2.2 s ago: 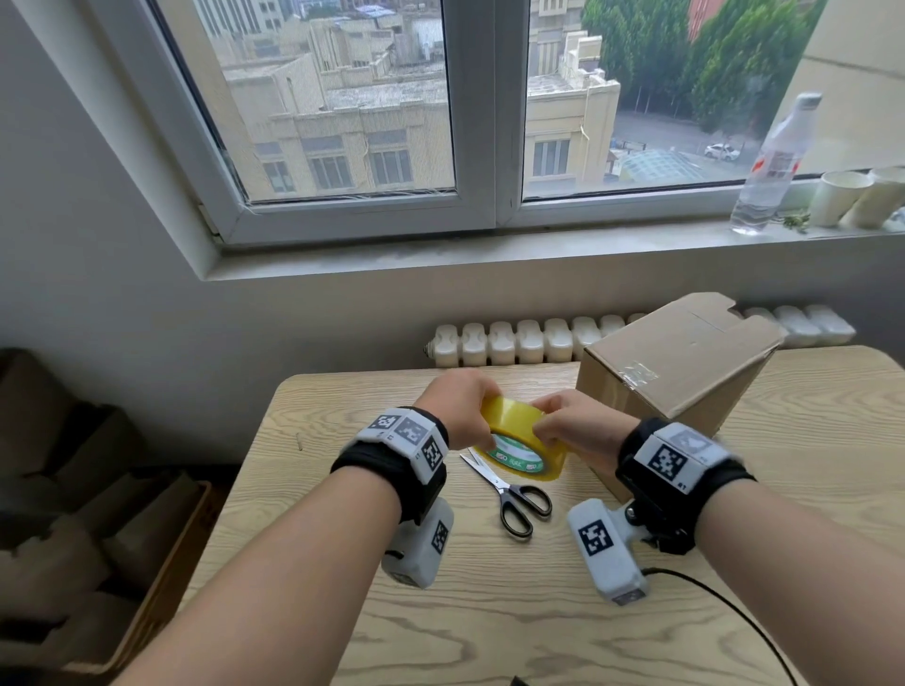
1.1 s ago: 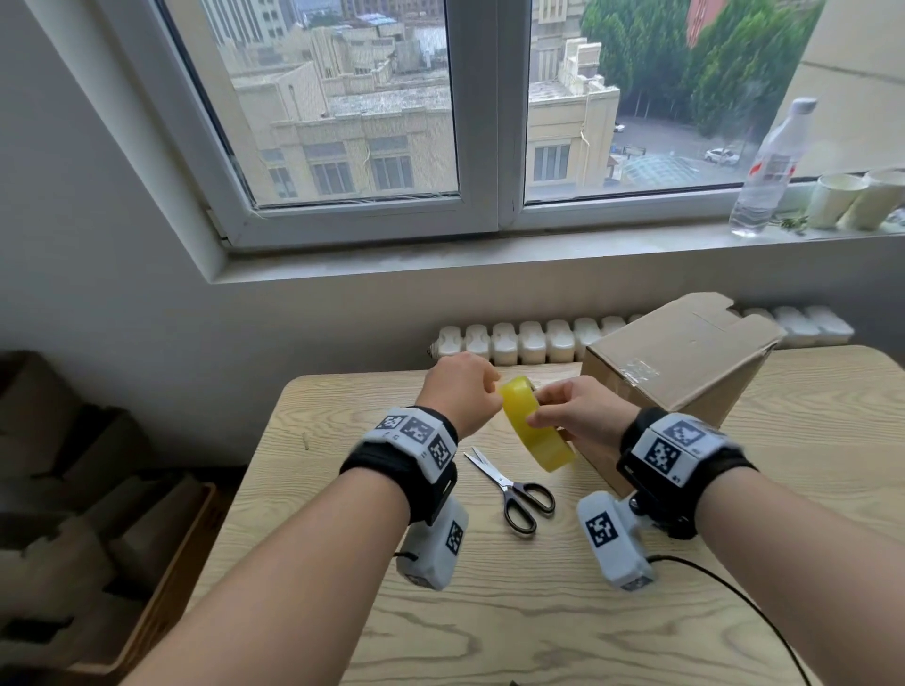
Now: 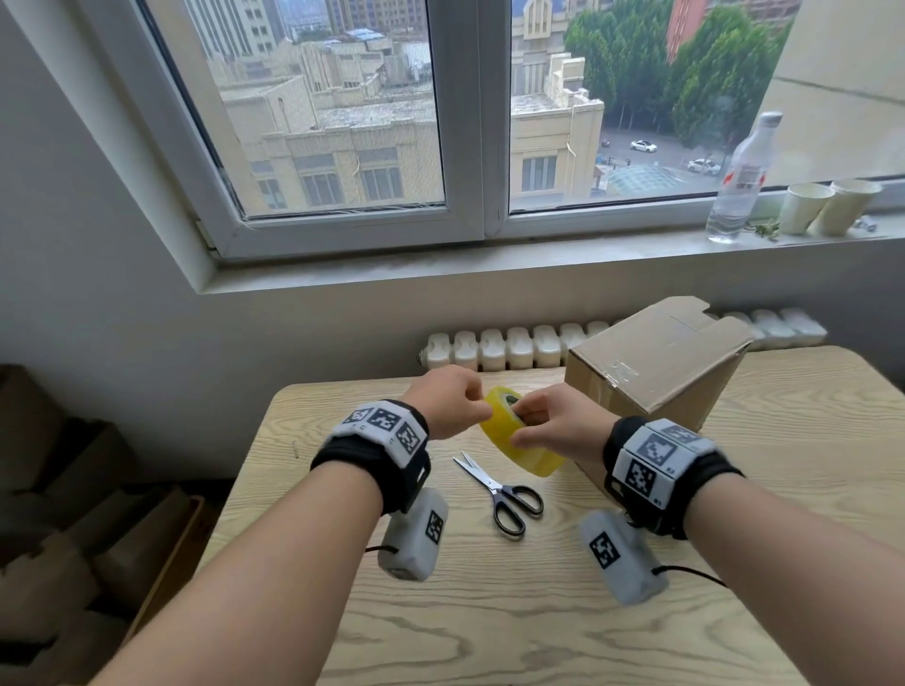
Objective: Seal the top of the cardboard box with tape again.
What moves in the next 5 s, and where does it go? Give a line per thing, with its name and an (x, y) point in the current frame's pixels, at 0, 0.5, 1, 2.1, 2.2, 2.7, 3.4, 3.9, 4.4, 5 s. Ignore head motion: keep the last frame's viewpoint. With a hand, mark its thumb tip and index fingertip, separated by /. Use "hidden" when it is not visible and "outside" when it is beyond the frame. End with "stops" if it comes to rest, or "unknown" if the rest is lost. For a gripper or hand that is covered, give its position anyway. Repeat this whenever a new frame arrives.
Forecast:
yellow tape roll: (519, 431) (522, 431) (517, 428) (516, 416) (518, 415) (522, 413) (505, 418) (518, 419) (499, 429) (471, 461)
strip of clear tape: hidden hidden hidden hidden hidden hidden (489, 357) (484, 346) (468, 346) (442, 368)
left hand: (485, 406)/(478, 412) (487, 392)/(479, 395) (488, 403)/(475, 372) (493, 353)/(488, 328) (489, 348)/(481, 322) (476, 334)/(466, 313) (489, 340)/(478, 314) (479, 313)/(466, 285) (466, 311)/(456, 282) (443, 324)/(435, 297)
right hand: (507, 440)/(503, 433) (504, 424)/(510, 426) (498, 421)/(507, 424) (493, 402)/(502, 415) (494, 398)/(503, 414) (491, 383)/(492, 372) (471, 416)/(499, 426) (487, 403)/(495, 411) (482, 422)/(476, 375) (459, 444)/(450, 412)

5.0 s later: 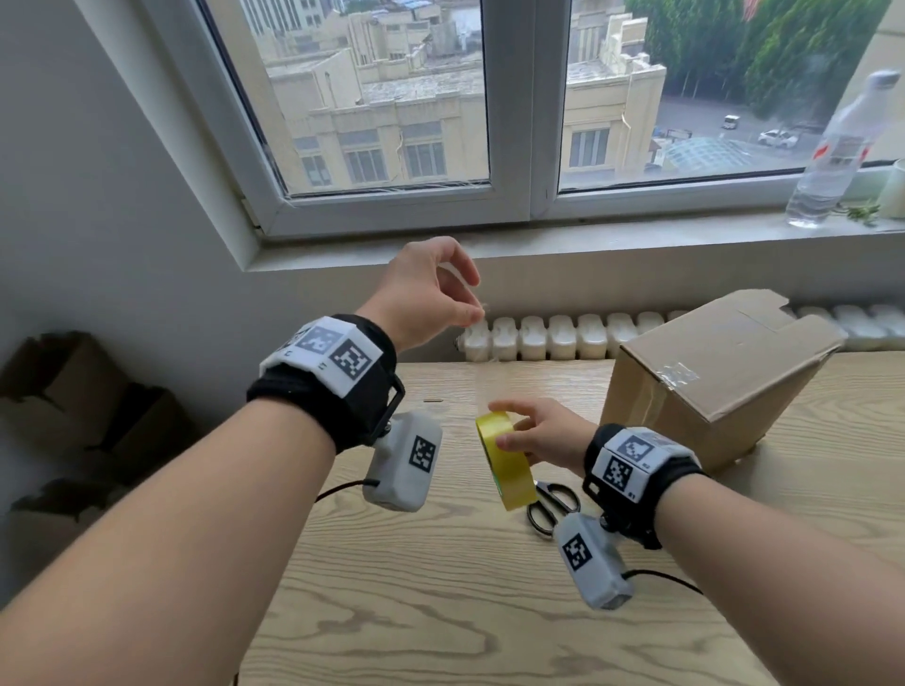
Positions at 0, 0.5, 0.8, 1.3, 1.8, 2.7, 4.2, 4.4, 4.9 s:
yellow tape roll: (506, 460) (480, 489) (479, 477) (455, 459) (453, 454) (456, 463) (476, 488) (474, 488) (446, 497)
black-handled scissors: (547, 505) (547, 505) (547, 505) (547, 505) (533, 485) (545, 485) (507, 458) (501, 456) (462, 479)
strip of clear tape: (481, 364) (429, 379) (424, 382) (428, 376) (436, 379) (442, 388) (460, 406) (454, 404) (380, 383)
left hand: (484, 315)/(476, 286) (429, 331)/(419, 301) (425, 349)/(416, 322) (437, 360)/(433, 335) (442, 358)/(436, 334) (446, 363)/(442, 342) (457, 375)/(459, 358) (449, 370)/(450, 354) (377, 353)/(379, 334)
right hand: (494, 441)/(486, 406) (452, 450)/(451, 428) (453, 452)/(466, 441) (499, 436)/(499, 449) (546, 504)/(547, 493) (545, 492)/(548, 476) (512, 451)/(497, 446) (513, 444)/(495, 446) (476, 469)/(476, 466)

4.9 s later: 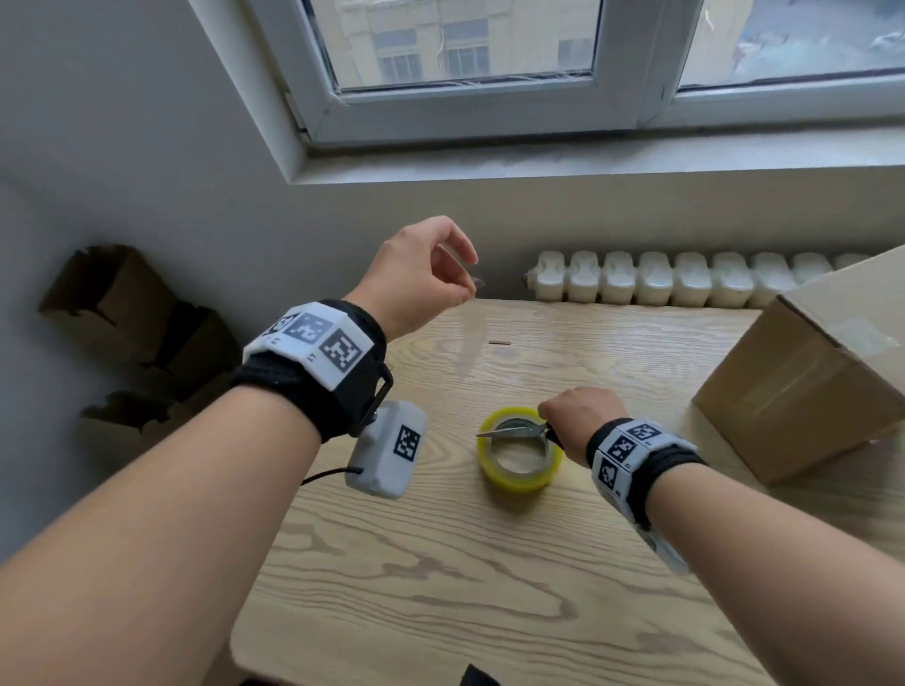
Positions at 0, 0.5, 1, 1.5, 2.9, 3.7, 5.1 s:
black-handled scissors: (533, 431) (529, 447) (542, 455) (542, 455) (542, 455) (542, 455) hidden
strip of clear tape: (471, 325) (458, 325) (502, 314) (559, 319) (865, 356) (857, 371) (853, 396)
left hand: (467, 288)/(472, 264) (463, 295)/(467, 268) (502, 300)/(509, 271) (548, 278)/(556, 248) (795, 291)/(798, 284) (796, 309)/(777, 315) (769, 360)/(740, 353)
right hand: (560, 427)/(559, 423) (563, 448)/(562, 451) (506, 332)/(506, 338) (565, 379)/(567, 376) outside outside outside

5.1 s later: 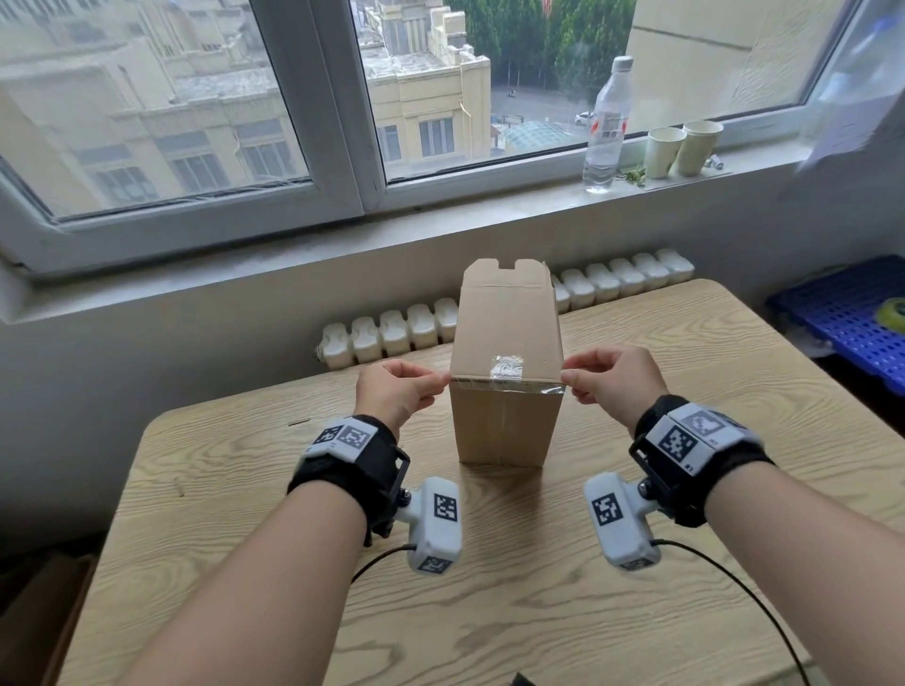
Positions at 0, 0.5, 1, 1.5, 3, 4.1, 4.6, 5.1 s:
left hand: (452, 376)/(432, 377) (453, 375)/(435, 375) (453, 375)/(435, 376) (451, 372)/(420, 357) (482, 357)/(466, 349) stops
right hand: (562, 377)/(563, 371) (562, 378)/(565, 371) (560, 378)/(565, 371) (543, 378)/(561, 363) (579, 352)/(577, 348) (561, 363)/(568, 365) (569, 383)/(567, 370) (565, 354)/(553, 360)

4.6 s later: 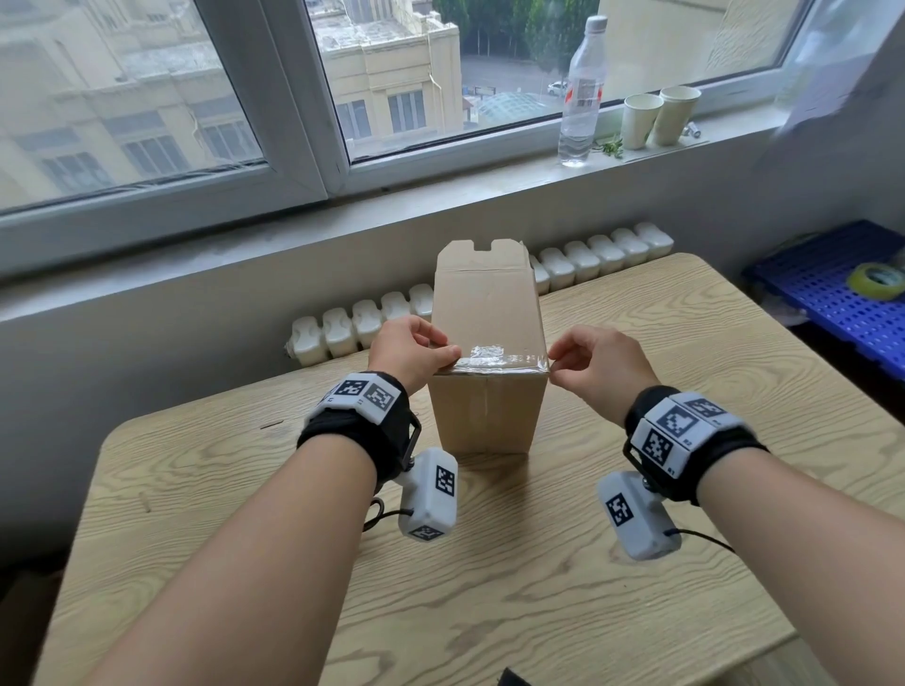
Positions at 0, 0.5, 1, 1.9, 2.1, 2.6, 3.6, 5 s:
strip of clear tape: (499, 365) (494, 367) (480, 367) (479, 367) (484, 366) (484, 365) hidden hidden
left hand: (462, 347)/(444, 341) (460, 350)/(445, 343) (424, 376)/(421, 360) (425, 348)/(423, 358) (450, 352)/(431, 361) (472, 361)/(441, 361) (426, 400)/(433, 397) (389, 354)/(393, 353)
right hand: (552, 374)/(549, 361) (547, 344)/(535, 350) (524, 348)/(534, 335) (523, 347)/(533, 335) (522, 350)/(532, 337) (500, 361)/(531, 336) (519, 408)/(534, 364) (530, 333)/(515, 338)

